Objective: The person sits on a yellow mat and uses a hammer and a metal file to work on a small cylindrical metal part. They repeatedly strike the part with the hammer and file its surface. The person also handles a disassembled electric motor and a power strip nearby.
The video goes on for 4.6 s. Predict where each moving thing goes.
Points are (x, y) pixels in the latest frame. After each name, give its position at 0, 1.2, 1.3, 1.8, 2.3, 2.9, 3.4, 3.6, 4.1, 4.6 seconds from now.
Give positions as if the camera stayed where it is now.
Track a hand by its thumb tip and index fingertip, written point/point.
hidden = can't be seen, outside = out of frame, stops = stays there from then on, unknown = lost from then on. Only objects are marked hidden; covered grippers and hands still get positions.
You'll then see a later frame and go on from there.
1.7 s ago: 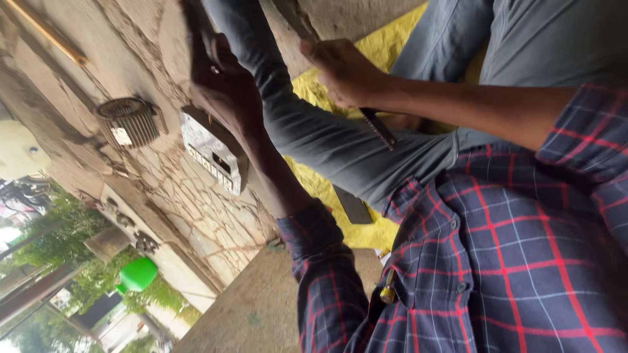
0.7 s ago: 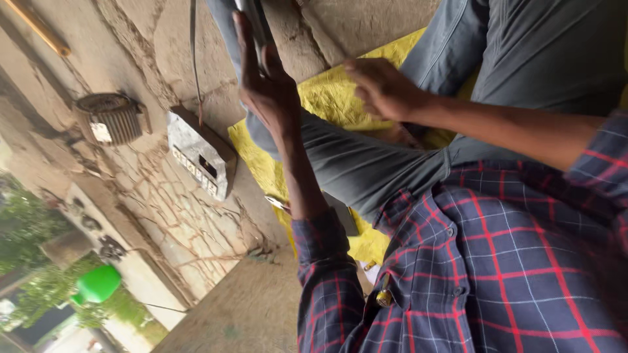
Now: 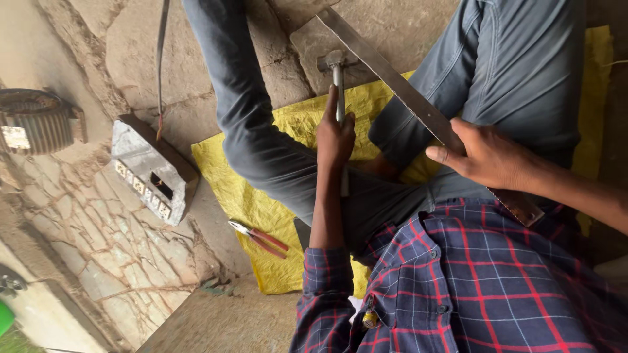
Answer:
hammer with silver metal handle: (339, 110) (335, 190) stops
long flat metal saw blade: (430, 116) (403, 146) stops
left hand: (351, 113)/(330, 84) (370, 88)/(363, 89) (364, 86)/(357, 88) (374, 86)/(355, 59) (378, 85)/(360, 59) (340, 84)/(335, 73) (348, 77)/(356, 79) (355, 77)/(368, 81) (348, 77)/(349, 71) (339, 85)/(327, 58)
right hand: (430, 152)/(458, 149) (392, 83)/(403, 80) (386, 79)/(396, 78) (367, 78)/(374, 68) (373, 74)/(378, 67) (354, 75)/(349, 78) (365, 63)/(358, 75) (369, 55)/(366, 73) (373, 42)/(361, 66) (363, 53)/(357, 72)

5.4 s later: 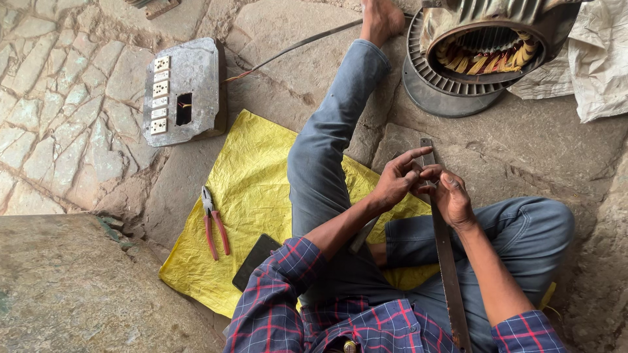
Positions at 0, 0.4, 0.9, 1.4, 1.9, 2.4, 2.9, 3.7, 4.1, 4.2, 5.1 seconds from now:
left hand: (417, 172)/(430, 146) (420, 169)/(427, 144) (420, 168)/(425, 142) (418, 170)/(423, 140) (416, 166)/(421, 138) stops

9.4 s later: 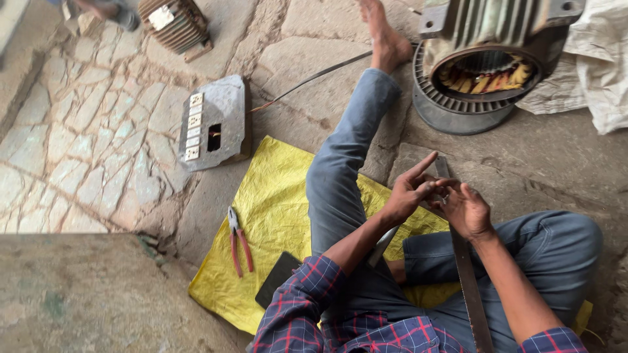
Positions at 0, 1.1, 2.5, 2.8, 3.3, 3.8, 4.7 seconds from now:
left hand: (433, 184)/(433, 152) (434, 185)/(436, 153) (425, 192)/(435, 155) (434, 186)/(437, 155) (434, 186)/(432, 152) (429, 186)/(430, 153) (419, 190)/(420, 159)
right hand: (466, 185)/(440, 184) (459, 190)/(438, 188) (452, 191)/(433, 193) (461, 186)/(440, 189) (463, 187)/(441, 188) (465, 184)/(438, 186) (442, 186)/(439, 188)

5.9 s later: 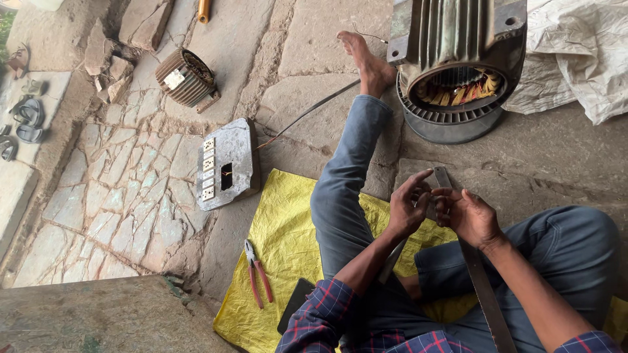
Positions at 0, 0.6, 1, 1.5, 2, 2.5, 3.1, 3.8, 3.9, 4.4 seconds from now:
left hand: (426, 195)/(430, 169) (416, 187)/(411, 161) (420, 187)/(415, 160) (424, 194)/(422, 163) (422, 194)/(422, 166) (440, 187)/(442, 162) (440, 195)/(438, 162) (425, 197)/(430, 164) (420, 194)/(428, 163) (379, 198)/(387, 173)
right hand: (467, 189)/(434, 193) (437, 210)/(420, 186) (442, 204)/(423, 186) (456, 193)/(428, 194) (428, 222)/(425, 196) (481, 186)/(449, 193) (481, 185)/(452, 195) (444, 208)/(432, 198) (437, 208)/(431, 197) (440, 205)/(436, 199)

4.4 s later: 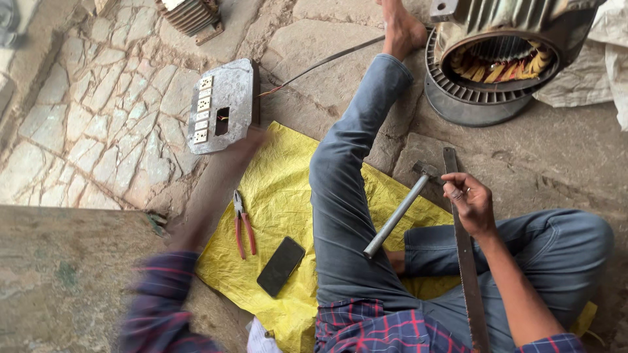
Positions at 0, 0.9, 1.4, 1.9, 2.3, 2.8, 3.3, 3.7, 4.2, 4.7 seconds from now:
left hand: (381, 174)/(392, 148) (365, 153)/(354, 126) (430, 195)/(439, 172) (434, 188)/(439, 170) (445, 187)/(449, 155) (443, 192)/(457, 163) (439, 193)/(457, 165) (439, 190)/(456, 163) (437, 191)/(456, 163) (432, 193)/(455, 163)
right hand: (446, 185)/(443, 179) (463, 178)/(463, 180) (467, 175)/(468, 185) (450, 181)/(458, 191) (446, 187)/(446, 193) (445, 187)/(445, 194) (442, 189)/(441, 192) (441, 187)/(440, 180) stops

